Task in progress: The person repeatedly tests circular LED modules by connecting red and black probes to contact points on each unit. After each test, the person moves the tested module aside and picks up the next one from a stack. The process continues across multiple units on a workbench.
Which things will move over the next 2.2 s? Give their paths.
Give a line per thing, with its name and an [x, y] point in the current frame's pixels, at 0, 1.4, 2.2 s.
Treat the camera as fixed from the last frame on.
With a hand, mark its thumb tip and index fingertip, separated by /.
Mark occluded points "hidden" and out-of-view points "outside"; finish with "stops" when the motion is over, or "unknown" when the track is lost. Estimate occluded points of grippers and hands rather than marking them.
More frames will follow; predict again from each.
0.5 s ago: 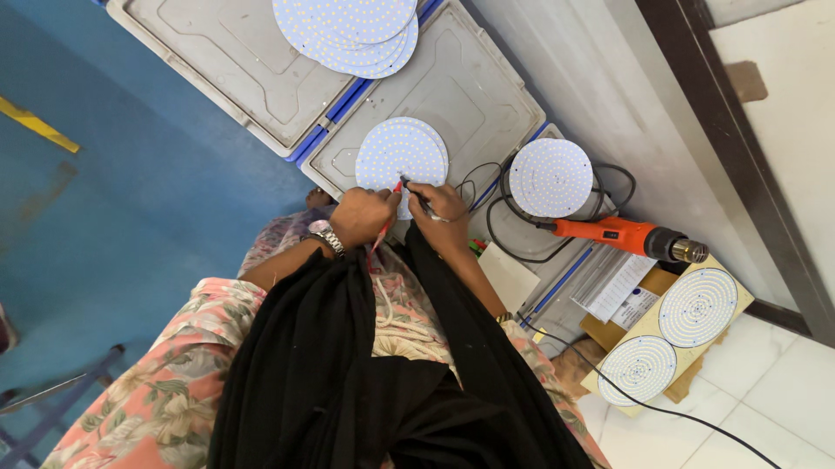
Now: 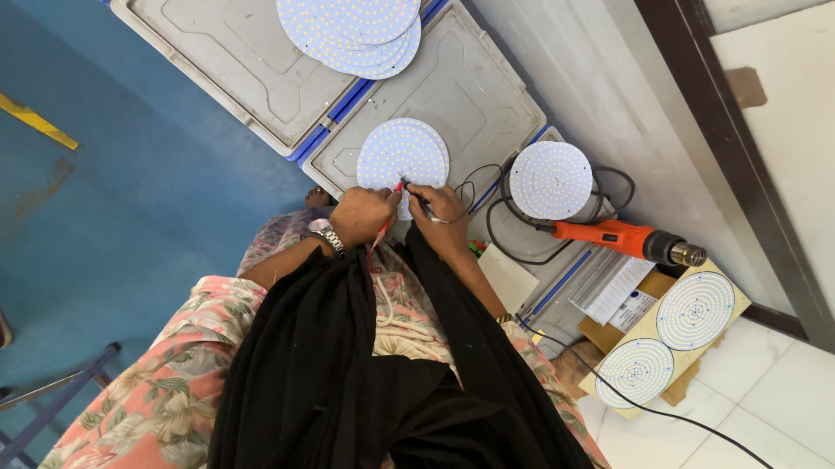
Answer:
red test probe: [395, 195] [391, 175] [393, 193]
black test probe: [420, 199] [428, 147] [421, 193]
left hand: [393, 209]/[391, 200] [396, 182]/[392, 175] [385, 208]/[387, 196]
right hand: [410, 199]/[410, 186] [409, 155]/[413, 162] [412, 188]/[412, 175]

